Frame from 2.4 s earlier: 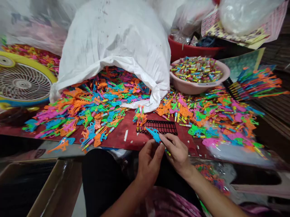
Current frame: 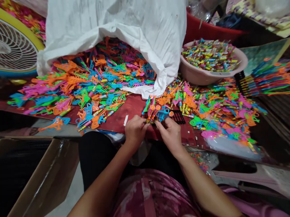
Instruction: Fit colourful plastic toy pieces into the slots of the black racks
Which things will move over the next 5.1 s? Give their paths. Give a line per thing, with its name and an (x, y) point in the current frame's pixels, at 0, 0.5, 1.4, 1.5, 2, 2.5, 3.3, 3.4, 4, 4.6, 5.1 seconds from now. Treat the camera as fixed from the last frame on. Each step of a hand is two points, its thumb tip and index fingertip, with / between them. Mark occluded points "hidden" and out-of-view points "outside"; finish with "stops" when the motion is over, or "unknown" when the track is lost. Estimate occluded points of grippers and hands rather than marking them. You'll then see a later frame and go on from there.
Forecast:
black slotted plastic rack: (167, 118) (167, 116) (159, 118) (158, 120) (145, 125) (146, 128) (143, 134) (142, 134) (142, 133) stops
blue plastic toy piece: (162, 115) (157, 114) (144, 112) (142, 111) (134, 111) (137, 112) (141, 111) (141, 111) (140, 111) (142, 110) (143, 110)
orange plastic toy piece: hidden hidden (164, 99) (164, 99) (167, 101) (172, 100) (158, 109) (159, 110) (158, 111) (159, 119) (156, 114)
left hand: (148, 123)/(148, 122) (147, 123)/(148, 124) (143, 119)/(140, 118) (141, 118)/(139, 118) (136, 116)/(134, 114) (136, 116)/(135, 117) (136, 115)/(138, 113) (136, 116)/(138, 113) (136, 115)/(138, 114) (135, 115)/(138, 109) (136, 115)/(138, 108)
right hand: (158, 121)/(160, 127) (154, 121)/(153, 121) (168, 104)/(167, 106) (168, 104)/(166, 106) (172, 111)/(170, 111) (171, 110)/(170, 110) (154, 115)/(152, 113) (155, 116)/(153, 115) (157, 116)/(153, 115) (158, 121)/(152, 118) (153, 119)/(149, 117)

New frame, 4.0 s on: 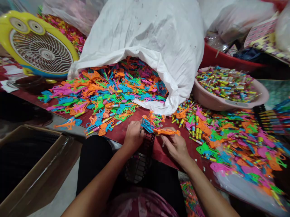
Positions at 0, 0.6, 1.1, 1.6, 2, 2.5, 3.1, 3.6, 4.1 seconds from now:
black slotted plastic rack: (145, 151) (145, 151) (147, 149) (147, 149) (147, 149) (148, 149) (143, 149) (149, 152) (152, 154)
blue plastic toy piece: (147, 126) (149, 126) (150, 126) (150, 124) (149, 124) (150, 124) (144, 123) (158, 122) (160, 122)
orange plastic toy piece: (166, 132) (166, 140) (163, 133) (158, 130) (158, 130) (156, 130) (150, 129) (157, 126) (158, 127)
left hand: (142, 129)/(145, 129) (142, 129)/(145, 123) (142, 129)/(146, 123) (142, 129)/(145, 122) (142, 129)/(145, 120) (142, 130)/(145, 120) (140, 132)/(139, 123) (163, 128)/(161, 123) (166, 127)/(162, 125)
right hand: (163, 136)/(160, 134) (164, 141)/(158, 137) (159, 138)/(156, 135) (156, 135)/(157, 140) (156, 134)/(160, 141) (155, 134)/(156, 137) (156, 138)/(155, 136) (153, 137)/(155, 135) (156, 133)/(153, 134)

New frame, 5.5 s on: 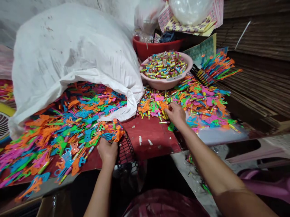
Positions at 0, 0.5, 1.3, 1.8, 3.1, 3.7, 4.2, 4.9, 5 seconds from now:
black slotted plastic rack: (125, 151) (139, 143) (136, 135) (136, 135) (136, 134) (134, 132) (136, 131) (138, 130) (138, 128)
blue plastic toy piece: (108, 137) (118, 136) hidden hidden hidden hidden hidden hidden hidden
orange plastic toy piece: (164, 106) (161, 109) (133, 151) (143, 155) (133, 137) (132, 137) (130, 140) (126, 134) (127, 133)
left hand: (115, 137)/(113, 137) (123, 143)/(116, 145) (142, 164)/(135, 151) (139, 164)/(139, 155) (115, 141)/(121, 131) (117, 139)/(121, 130) (115, 140)/(120, 131) (121, 142)/(122, 130) (124, 141)/(122, 127)
right hand: (167, 109)/(167, 109) (162, 115)/(167, 114) (141, 164)/(138, 162) (139, 159)/(135, 156) (131, 144)/(128, 142) (128, 144)/(129, 143) (128, 146)/(130, 148) (128, 141)/(128, 141) (129, 141)/(128, 141)

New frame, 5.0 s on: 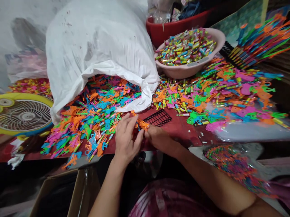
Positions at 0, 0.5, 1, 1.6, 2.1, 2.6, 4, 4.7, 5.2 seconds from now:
black slotted plastic rack: (155, 120) (152, 122) (153, 122) (154, 122) (151, 123) (151, 123) (149, 124) (149, 123) (151, 122)
orange plastic toy piece: (143, 124) (143, 126) (141, 126) (136, 127) (138, 124) (143, 123) stops
left hand: (141, 131)/(139, 117) (134, 128)/(140, 114) (143, 129)/(143, 122) (142, 129)/(143, 119) (123, 142)/(120, 138) (135, 136)/(134, 136) (137, 135)/(135, 135) (139, 135)/(136, 137) (139, 134)/(137, 138)
right hand: (145, 132)/(144, 132) (141, 132)/(143, 132) (142, 133)/(142, 134) (143, 133)/(141, 133) (152, 132)/(146, 129) (140, 133)/(141, 132) (140, 132)/(145, 136) (143, 131)/(141, 131) (142, 130)/(144, 130)

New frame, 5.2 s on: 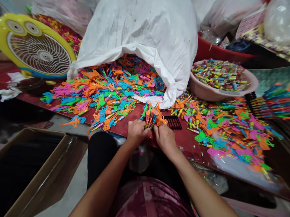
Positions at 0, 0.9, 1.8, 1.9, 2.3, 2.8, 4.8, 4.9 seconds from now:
black slotted plastic rack: (165, 123) (166, 132) (157, 135) (156, 135) (157, 137) (159, 139) (152, 131) (156, 134)
orange plastic toy piece: (160, 120) (152, 118) (148, 116) (146, 115) (148, 115) (150, 115) (156, 114) (152, 113)
left hand: (149, 128)/(145, 131) (150, 131)/(148, 127) (145, 126)/(142, 127) (146, 126)/(143, 127) (143, 124)/(142, 127) (147, 125)/(144, 123) (145, 127)/(144, 126) (143, 128)/(144, 128)
right hand: (155, 126)/(155, 127) (153, 136)/(148, 134) (151, 118)/(149, 117) (151, 118)/(149, 116) (150, 117)/(146, 114) (148, 119)/(146, 116) unknown

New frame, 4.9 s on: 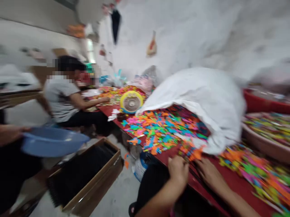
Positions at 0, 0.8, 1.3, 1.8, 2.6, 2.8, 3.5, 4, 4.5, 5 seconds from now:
black slotted plastic rack: (202, 180) (211, 180) (210, 178) (208, 177) (199, 165) (201, 165) (214, 171) (218, 171) (219, 172) (221, 172)
orange plastic toy piece: (196, 154) (197, 153) (198, 151) (196, 151) (197, 152) (198, 151) (211, 164) (211, 164) (207, 164) (207, 163)
left hand: (187, 167)/(187, 166) (194, 162)/(182, 149) (195, 157)/(192, 159) (194, 156)/(191, 158) (191, 168)/(192, 169) (203, 179)/(204, 178) (196, 171)/(193, 172) (197, 173)/(193, 175) (199, 173)/(195, 171) (199, 173)/(196, 172)
right hand: (199, 167)/(192, 162) (240, 180)/(230, 175) (202, 157)/(195, 150) (199, 156)/(194, 148) (202, 166)/(199, 157) (205, 170)/(204, 164) (205, 170)/(203, 170) (207, 171)/(206, 174) (206, 172)/(205, 175) (206, 172)/(206, 169)

